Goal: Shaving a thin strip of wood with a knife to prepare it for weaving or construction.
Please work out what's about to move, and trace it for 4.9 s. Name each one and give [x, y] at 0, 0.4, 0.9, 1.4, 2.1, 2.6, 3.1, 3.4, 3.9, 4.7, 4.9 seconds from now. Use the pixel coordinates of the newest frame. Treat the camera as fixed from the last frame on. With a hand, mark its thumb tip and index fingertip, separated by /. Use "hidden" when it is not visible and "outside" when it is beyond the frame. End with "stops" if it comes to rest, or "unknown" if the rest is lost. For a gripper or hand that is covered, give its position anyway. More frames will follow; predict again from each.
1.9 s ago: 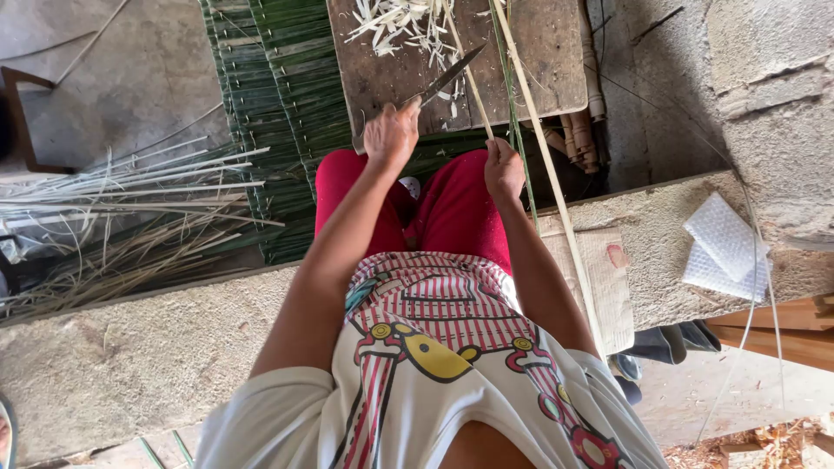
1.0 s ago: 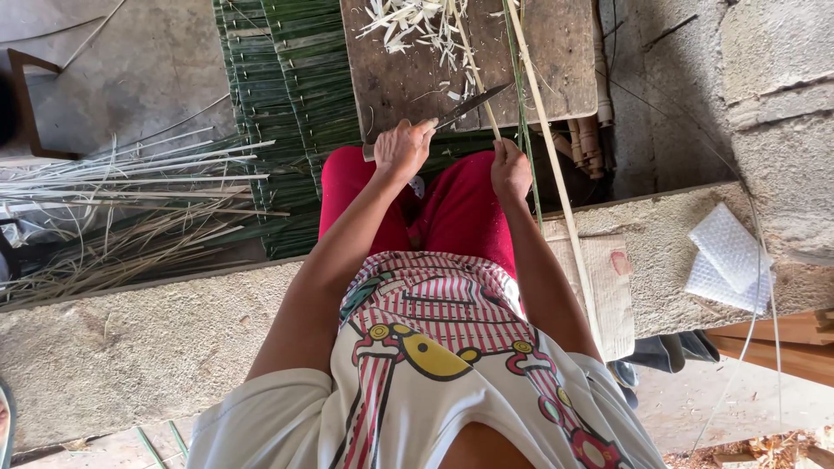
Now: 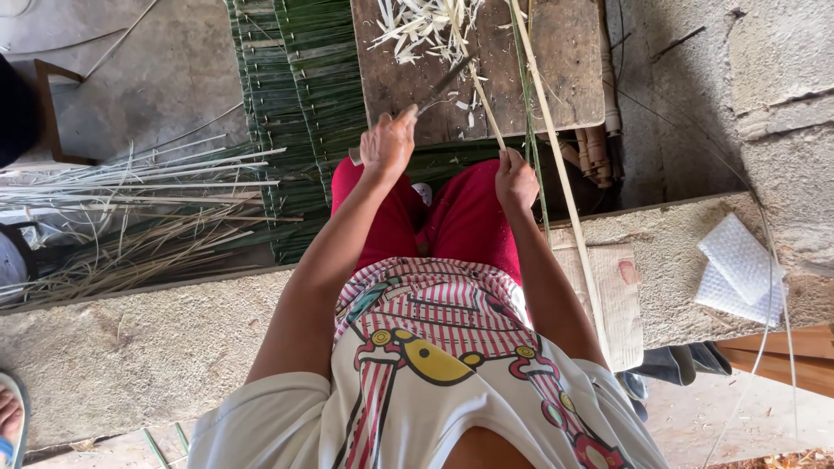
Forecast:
knife with a long pointed blade: [418, 109] [423, 125] [411, 101] [418, 113] [448, 149] stops
left hand: [413, 125]/[415, 112] [417, 138]/[420, 126] [404, 117]/[406, 105] [412, 127]/[418, 117] [436, 159]/[442, 150] [436, 163]/[441, 154] [439, 167]/[445, 158] [435, 161]/[440, 148] [436, 168]/[440, 153] stops

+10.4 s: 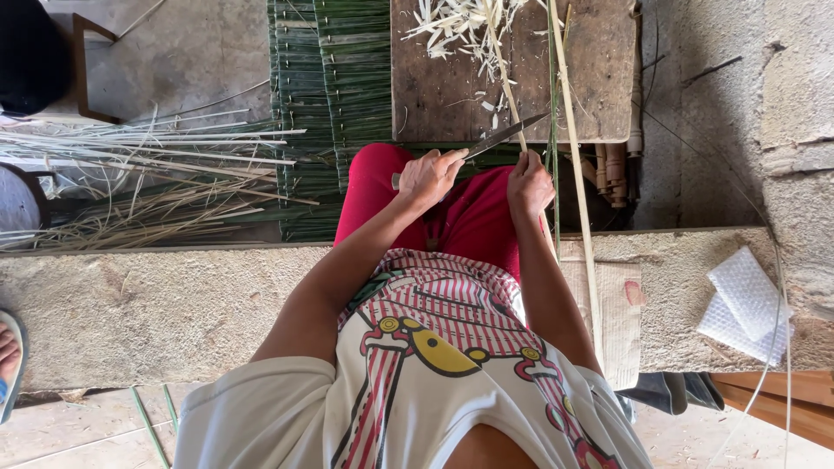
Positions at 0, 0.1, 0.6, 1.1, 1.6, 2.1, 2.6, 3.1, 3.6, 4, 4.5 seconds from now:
knife with a long pointed blade: [472, 151] [473, 151] [472, 149] [477, 141] [482, 146] [484, 145] [478, 106] [481, 153] [477, 152] [477, 156] [487, 156]
thin pale wood strip: [512, 102] [512, 102] [512, 103] [512, 103] [513, 103] [518, 103] [517, 107] [519, 101] [517, 100] [522, 99] [531, 108]
left hand: [459, 162]/[465, 154] [461, 161]/[466, 154] [461, 159]/[464, 154] [464, 154]/[469, 144] [473, 154]/[475, 153] [473, 156]/[476, 152] [464, 122]/[472, 114] [471, 160]/[475, 157] [466, 158]/[471, 156] [468, 162]/[472, 157] [480, 162]/[477, 155]
right hand: [523, 153]/[525, 152] [523, 154]/[526, 153] [523, 154]/[525, 153] [524, 153]/[524, 155] [526, 154]/[526, 157] [529, 156]/[525, 157] [528, 157]/[524, 160] [528, 155]/[530, 156] [528, 154]/[528, 158] [530, 155]/[531, 159] [535, 169]/[528, 157]

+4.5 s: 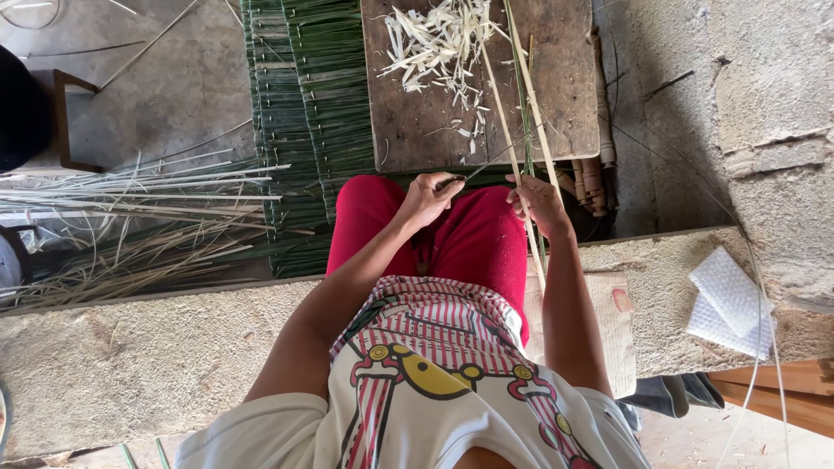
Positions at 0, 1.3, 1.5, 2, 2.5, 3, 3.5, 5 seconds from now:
knife with a long pointed blade: [468, 179] [453, 161] [452, 167] [449, 170] [454, 166] [454, 146] [454, 178] [451, 145]
thin pale wood strip: [506, 130] [497, 127] [496, 127] [489, 127] stops
left hand: [462, 185]/[458, 178] [442, 173]/[445, 164] [443, 175]/[446, 168] [442, 179]/[444, 175] [445, 178]/[446, 169] [449, 159]/[450, 152] [444, 187]/[445, 185] [439, 157]/[445, 148]
right hand: [515, 186]/[508, 176] [506, 175]/[507, 187] stops

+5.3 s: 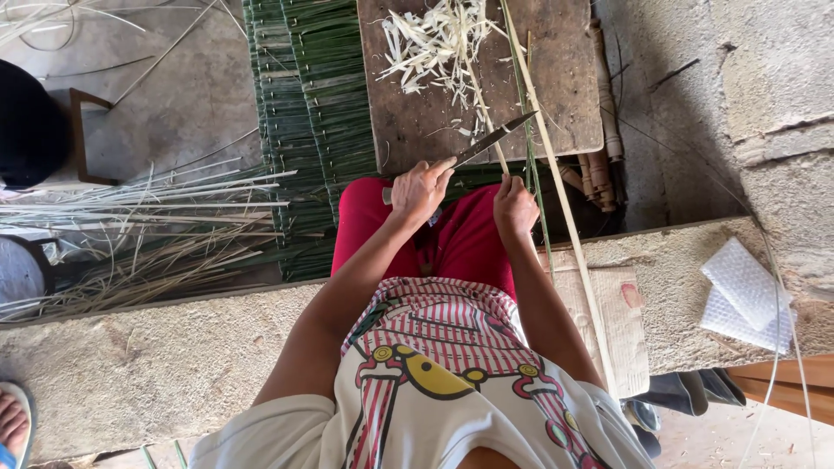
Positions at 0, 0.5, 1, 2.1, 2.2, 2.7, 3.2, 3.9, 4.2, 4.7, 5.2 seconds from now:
knife with a long pointed blade: [461, 158] [456, 175] [450, 163] [454, 171] [451, 167] [443, 143] [461, 177] [455, 175] [454, 171] [434, 141] [449, 163]
left hand: [450, 172]/[454, 162] [446, 185]/[449, 179] [442, 175]/[444, 169] [442, 183]/[446, 176] [440, 180]/[445, 171] [433, 156]/[438, 147] [448, 190]/[454, 182] [443, 186]/[448, 178] [443, 181]/[447, 174] [426, 155]/[431, 146] [439, 174]/[445, 167]

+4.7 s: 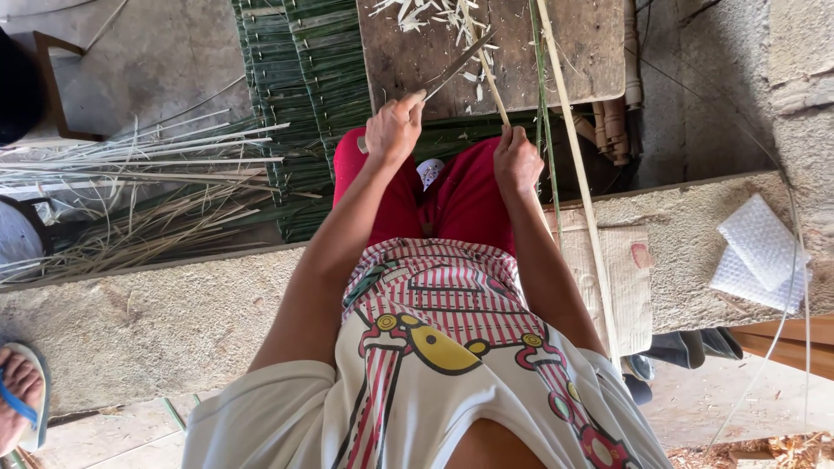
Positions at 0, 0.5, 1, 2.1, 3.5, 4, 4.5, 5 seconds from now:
knife with a long pointed blade: [430, 90] [447, 116] [449, 121] [452, 136] [450, 100] [464, 120] [458, 128] [463, 116]
left hand: [421, 106]/[427, 96] [436, 128]/[442, 120] [438, 131]/[446, 122] [439, 148]/[446, 140] [443, 114]/[446, 106] [452, 135]/[456, 128] [448, 138]/[451, 133] [452, 131]/[455, 124]

